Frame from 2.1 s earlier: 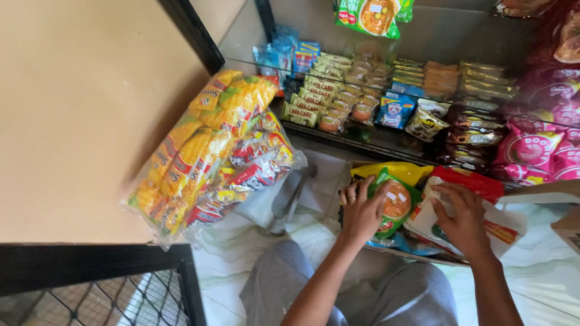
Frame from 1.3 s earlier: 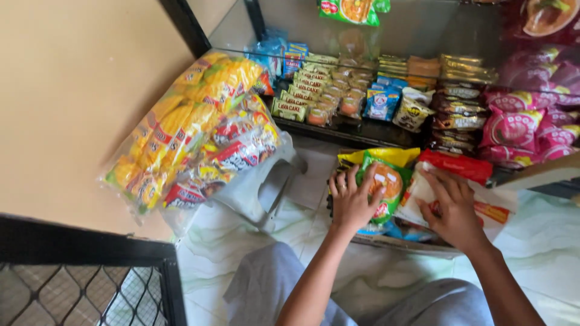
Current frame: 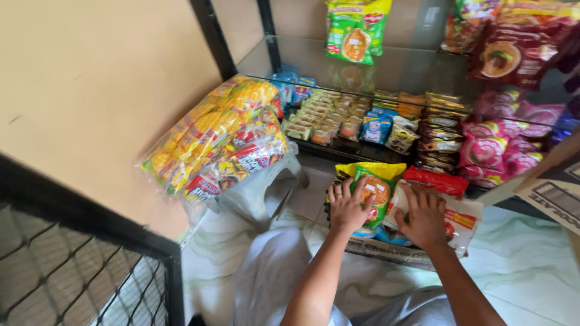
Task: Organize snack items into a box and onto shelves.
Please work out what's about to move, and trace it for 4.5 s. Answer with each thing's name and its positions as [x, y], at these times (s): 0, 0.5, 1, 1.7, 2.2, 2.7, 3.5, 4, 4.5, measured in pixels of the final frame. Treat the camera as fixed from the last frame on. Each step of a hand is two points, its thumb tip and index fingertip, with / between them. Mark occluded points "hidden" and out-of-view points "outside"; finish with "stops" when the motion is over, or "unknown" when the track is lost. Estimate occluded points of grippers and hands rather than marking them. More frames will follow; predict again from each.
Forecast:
white Rebisco crackers pack: [435, 217] [431, 214] [430, 211] [427, 221] [409, 184] [409, 184] [409, 184] [430, 203] [444, 195]
small green noodle packet: [350, 42] [350, 42] [350, 42] [350, 42] [350, 42] [348, 49] [375, 148] [378, 177] [377, 180]
left hand: [373, 197]/[365, 175] [370, 194]/[363, 173] [371, 193]/[356, 168] [358, 205]/[336, 190] [371, 109]/[357, 81] [363, 103]/[351, 84] [369, 144]/[357, 134] [380, 182]/[385, 158] [381, 185]/[384, 170]
right hand: [397, 211]/[404, 182] [393, 211]/[401, 183] [420, 202]/[420, 184] [456, 217]/[461, 211] [397, 116]/[397, 100] [361, 58]/[364, 45] [420, 169]/[430, 164] [402, 211]/[411, 188] [474, 180]/[479, 182]

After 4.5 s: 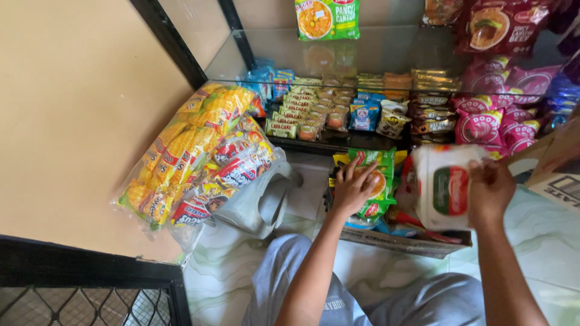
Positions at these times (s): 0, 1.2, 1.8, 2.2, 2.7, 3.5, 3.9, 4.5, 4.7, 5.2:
white Rebisco crackers pack: [444, 188] [420, 224] stops
small green noodle packet: [372, 177] [378, 193] [378, 193] [378, 193] [378, 193] hidden hidden hidden hidden hidden
light green and yellow pancit canton pack: [327, 18] [327, 18] [308, 17] [320, 27] [369, 50] [346, 184] [366, 186] [357, 190] [348, 189] [348, 189]
dark green and yellow pancit canton pack: hidden hidden hidden hidden hidden [381, 57] [381, 57] [381, 57] [381, 56] [406, 160]
left hand: [376, 180]/[377, 164] [371, 124]/[351, 93] [342, 69]/[324, 48] [330, 53]/[303, 48] [360, 60]/[364, 66] [331, 173]/[332, 174] [346, 182]/[347, 164] [379, 123]/[374, 91] [379, 99]/[384, 82] [379, 186]/[387, 186]
right hand: [473, 164]/[479, 165] [401, 114]/[403, 91] [332, 9]/outside [353, 11]/[355, 15] [420, 53]/[414, 56] [366, 188]/[362, 169] [353, 208]/[349, 185] [357, 199]/[352, 182] [356, 197]/[351, 180] [445, 155]/[415, 143]

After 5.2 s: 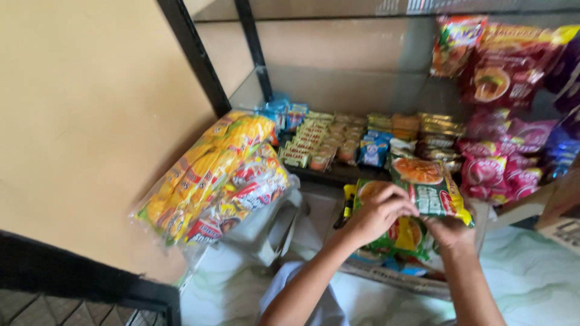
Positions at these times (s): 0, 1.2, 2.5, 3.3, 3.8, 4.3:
cardboard box of snacks: [403, 258] [403, 258] [403, 258] [410, 266] stops
dark green and yellow pancit canton pack: [428, 188] [410, 217] stops
left hand: [403, 210]/[411, 210] [413, 231]/[402, 199] [351, 208]/[333, 194] [344, 213]/[347, 220] [345, 213]/[348, 222] [346, 217]/[345, 218]
right hand: [461, 187]/[433, 174] [416, 212]/[406, 194] [459, 219]/[455, 199] [488, 246]/[470, 244] [487, 247]/[465, 250] [488, 255]/[501, 244]

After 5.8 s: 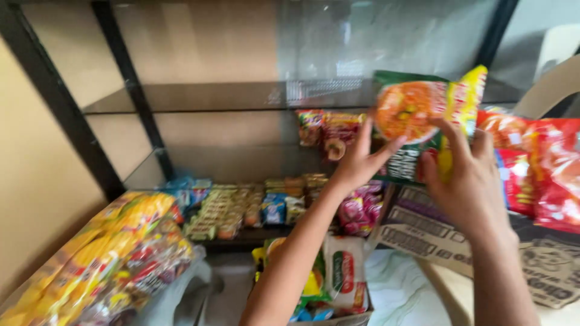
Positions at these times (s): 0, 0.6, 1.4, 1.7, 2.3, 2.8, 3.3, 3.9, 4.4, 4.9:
light green and yellow pancit canton pack: [299, 267] [299, 267] [300, 260] [301, 247] [502, 115] [532, 159] [449, 148] hidden hidden hidden
dark green and yellow pancit canton pack: [424, 125] [467, 163] [467, 163] [467, 163] [467, 163] [467, 163] hidden hidden hidden hidden
left hand: [401, 146]/[374, 107] [425, 152]/[404, 120] [297, 272]/[272, 255] [295, 254]/[277, 234] [416, 190]/[402, 147] [470, 223]/[501, 172] [409, 251]/[403, 209] [266, 276]/[246, 270] [269, 275]/[257, 268] [208, 275]/[194, 257]
right hand: [423, 157]/[433, 121] [453, 171]/[448, 137] [303, 294]/[300, 259] [308, 273]/[304, 247] [523, 146]/[538, 112] [554, 169]/[549, 141] [412, 218]/[413, 190] [274, 261]/[272, 244] [285, 257]/[282, 251] [236, 245]/[234, 223]

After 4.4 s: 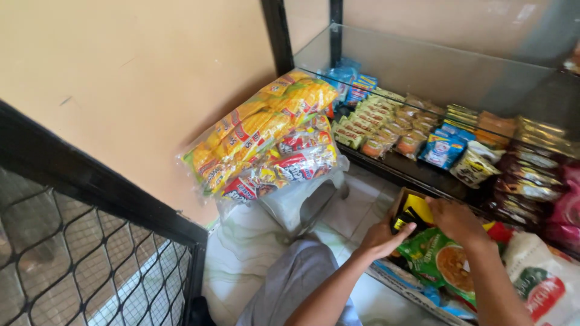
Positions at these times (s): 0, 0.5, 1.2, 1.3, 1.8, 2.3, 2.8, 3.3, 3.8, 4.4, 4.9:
small clear-wrapped round cake: [373, 149] [373, 149] [373, 149] [373, 149] [373, 149] [373, 149] [370, 155] [419, 179] [490, 245] hidden hidden
small clear-wrapped round cake: hidden hidden hidden hidden hidden hidden hidden [393, 148] [393, 148] [393, 148] [377, 149]
left hand: [412, 225]/[394, 207] [357, 202]/[348, 175] [256, 175]/[236, 146] [257, 175]/[238, 146] [250, 177]/[233, 148] [245, 171]/[219, 138] [390, 205]/[382, 180] [412, 182]/[399, 167] [482, 266]/[484, 238] [405, 182]/[404, 167] [385, 186]/[378, 174]
right hand: [432, 209]/[428, 200] [388, 176]/[395, 150] [303, 191]/[281, 167] [311, 193]/[290, 167] [298, 204]/[280, 175] [307, 199]/[288, 180] [371, 154]/[375, 136] [434, 177]/[438, 160] [500, 242]/[500, 220] [425, 177]/[421, 163] [389, 166]/[388, 156]

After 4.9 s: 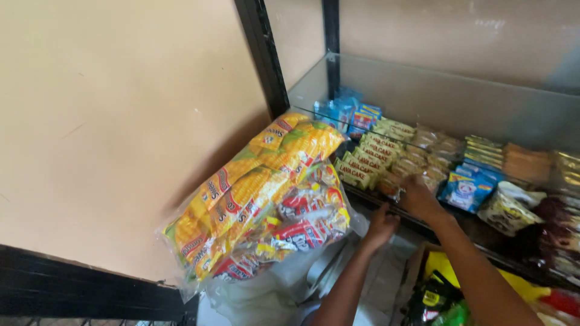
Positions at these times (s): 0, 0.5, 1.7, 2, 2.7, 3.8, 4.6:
small clear-wrapped round cake: [391, 186] [497, 266] outside outside outside hidden hidden
small clear-wrapped round cake: hidden [408, 174] [408, 174] [408, 174] [408, 174] [392, 180] [541, 280]
left hand: [400, 223]/[391, 208] [474, 262]/[448, 222] [535, 320]/[512, 278] [533, 319]/[508, 278] [526, 317]/[507, 282] [405, 215]/[392, 197] [528, 273]/[516, 249]
right hand: [404, 200]/[401, 188] [515, 273]/[497, 264] outside/[560, 322] outside/[555, 320] outside [388, 188]/[394, 172] [569, 307]/[573, 278]

